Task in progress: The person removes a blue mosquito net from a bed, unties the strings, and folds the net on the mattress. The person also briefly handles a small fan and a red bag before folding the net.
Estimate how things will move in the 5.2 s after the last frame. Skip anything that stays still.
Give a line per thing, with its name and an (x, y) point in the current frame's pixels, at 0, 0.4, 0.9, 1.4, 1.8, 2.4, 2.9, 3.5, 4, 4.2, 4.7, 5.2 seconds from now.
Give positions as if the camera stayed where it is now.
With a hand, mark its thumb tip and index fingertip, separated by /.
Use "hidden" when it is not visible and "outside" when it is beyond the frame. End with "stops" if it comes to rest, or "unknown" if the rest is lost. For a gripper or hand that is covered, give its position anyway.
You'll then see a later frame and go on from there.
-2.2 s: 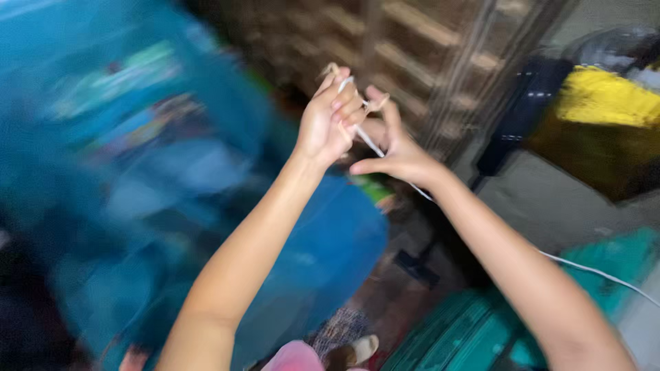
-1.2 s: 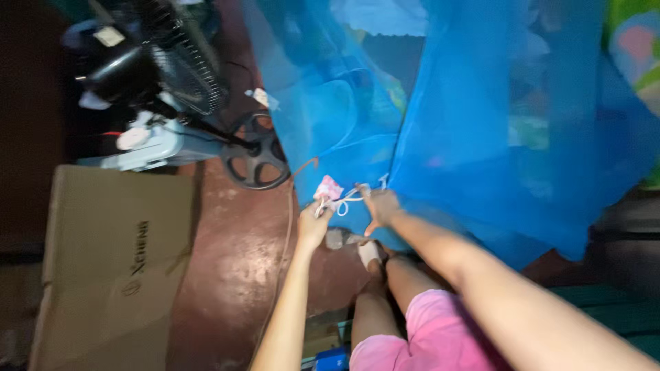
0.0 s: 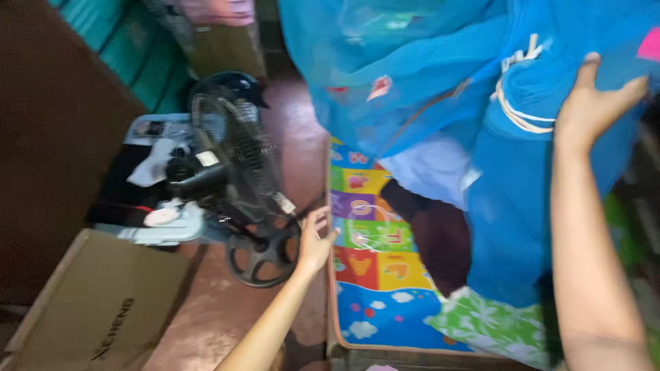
blue mosquito net: (474, 103) outside stops
black standing fan: (227, 175) (233, 172) (237, 165) stops
left hand: (341, 231)/(327, 206) (223, 220)/(199, 210) (219, 237)/(216, 240) (182, 218)/(188, 219) (197, 219)/(183, 184) (82, 122)/(88, 120) (193, 145)/(184, 144) (193, 76)/(187, 77) (164, 56)/(163, 48) (127, 91)/(124, 90) (138, 130)/(122, 131) (255, 250)/(250, 237)
right hand: (576, 74)/(614, 66) (313, 244)/(316, 245) (218, 255)/(223, 244) (237, 275)/(247, 270) (238, 192)/(238, 187) (318, 73)/(314, 79) (228, 30)/(228, 28) (204, 28)/(201, 24) (242, 50)/(258, 51) (295, 75)/(302, 81) (295, 176)/(293, 177) (302, 218)/(298, 216)

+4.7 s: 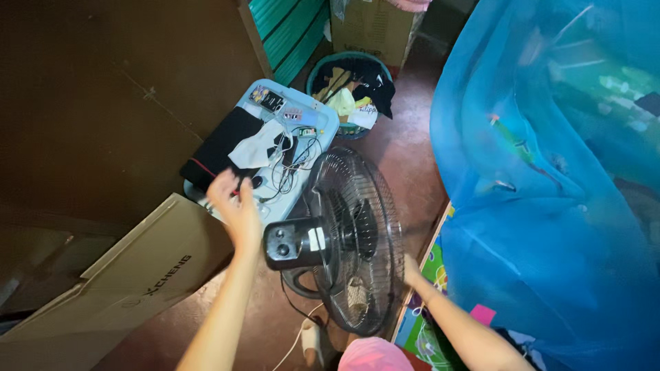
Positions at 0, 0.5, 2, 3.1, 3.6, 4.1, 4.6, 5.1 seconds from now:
black standing fan: (332, 239) (332, 239) (332, 239) (332, 239) (332, 239) (336, 239) (337, 243) (281, 288)
left hand: (249, 189)/(232, 182) (311, 344)/(311, 323) (295, 211)/(285, 200) (273, 327)/(288, 310) (304, 298)/(304, 288) (322, 227)/(321, 228) (296, 285)/(284, 288) (245, 349)/(282, 352)
right hand: (387, 261)/(384, 260) (375, 332)/(371, 323) (395, 133)/(395, 120) (316, 340)/(314, 334) (322, 287)/(321, 278) (365, 199)/(362, 183) (323, 275)/(339, 256) outside/(185, 357)

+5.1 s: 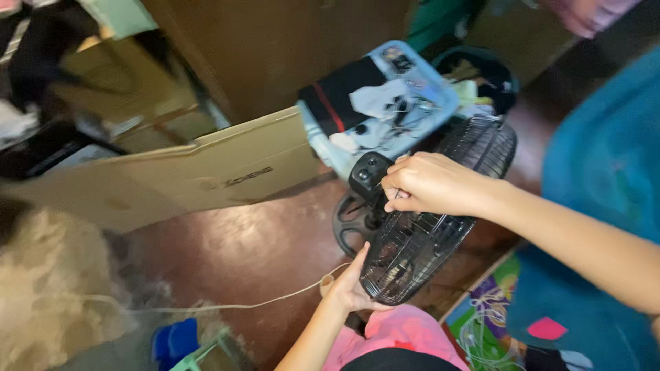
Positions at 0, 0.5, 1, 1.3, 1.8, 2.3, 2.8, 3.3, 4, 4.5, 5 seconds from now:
blue mosquito net: (608, 206) (608, 206) (608, 206) (608, 206) (608, 206) (608, 206) outside outside outside outside outside
black standing fan: (418, 206) (315, 216) (234, 221) (232, 225) (231, 223) (314, 221) stops
left hand: (365, 243)/(393, 260) (251, 262)/(288, 272) (136, 251)/(174, 248) (139, 277)/(187, 247) (263, 233)/(291, 213) (511, 232)/(520, 236) (565, 266)/(553, 250) (628, 268)/(620, 270) outside outside outside
right hand: (389, 210)/(405, 197) (242, 220)/(242, 221) (162, 210)/(156, 207) (175, 211)/(167, 209) (201, 191)/(197, 178) (543, 252)/(545, 247) outside outside outside outside outside

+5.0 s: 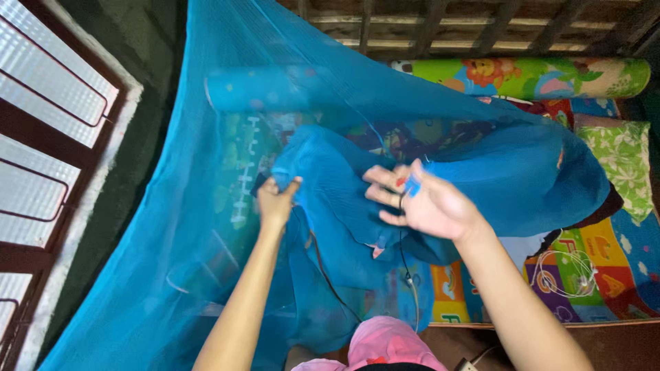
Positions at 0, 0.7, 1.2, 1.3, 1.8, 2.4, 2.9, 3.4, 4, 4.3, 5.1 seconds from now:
blue mosquito net: (289, 196) (237, 179) (140, 165) (43, 128) (95, 178) (168, 159) (204, 166) (222, 173) (232, 163) (230, 161) (214, 175)
left hand: (298, 180)/(293, 181) (268, 229)/(270, 254) (116, 108)/(115, 112) (11, 94)/(31, 88) (240, 192)/(247, 204) (309, 260)/(311, 275) (382, 241)/(387, 244) (381, 202)/(396, 219) (401, 201)/(405, 211) (393, 206)/(391, 209) (229, 243)/(241, 240)
right hand: (413, 168)/(397, 179) (287, 242)/(281, 262) (308, 249)/(299, 249) (312, 232)/(308, 234) (228, 193)/(223, 202) (335, 239)/(335, 257) (374, 233)/(380, 246) (390, 239)/(381, 262) (252, 244)/(289, 195) (275, 204)/(296, 159) (496, 239)/(508, 243)

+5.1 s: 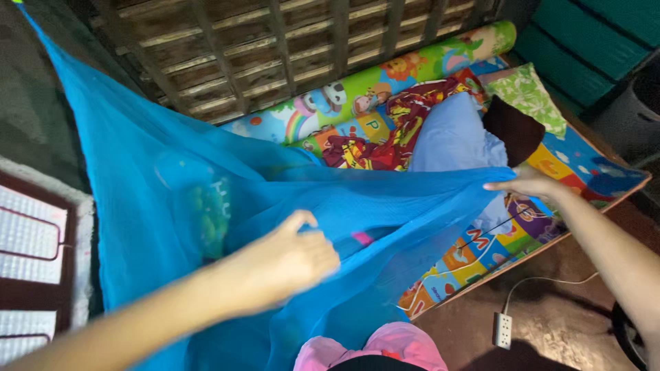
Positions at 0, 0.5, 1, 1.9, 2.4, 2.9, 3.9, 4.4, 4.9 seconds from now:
blue mosquito net: (237, 237) (250, 243) (256, 237) (248, 250) (248, 119) (197, 115) (307, 213) (266, 186) (285, 193)
left hand: (308, 279)/(321, 269) (247, 219)/(240, 202) (305, 250)/(310, 252) (220, 290)/(216, 290) outside (101, 136)/(101, 126) (362, 226)/(362, 219) (236, 154)/(234, 140) (232, 178)/(231, 170)
right hand: (487, 188)/(496, 188) (485, 181)/(504, 181) (446, 85)/(449, 94) (457, 189)/(467, 190) outside (408, 99)/(405, 98) (588, 262)/(587, 263) (599, 171)/(596, 174) (472, 78)/(475, 84)

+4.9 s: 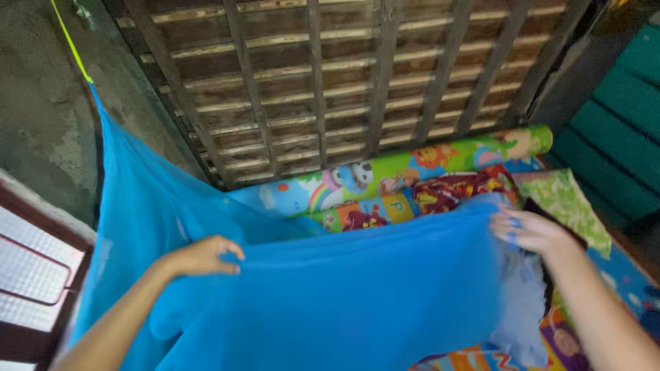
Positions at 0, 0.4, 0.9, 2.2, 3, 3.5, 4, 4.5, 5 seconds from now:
blue mosquito net: (289, 289) (295, 144) (273, 247) hidden hidden outside stops
left hand: (237, 273)/(238, 261) (113, 34)/(114, 16) (251, 330)/(276, 311) unknown
right hand: (501, 201)/(503, 208) outside (527, 259)/(518, 260) unknown

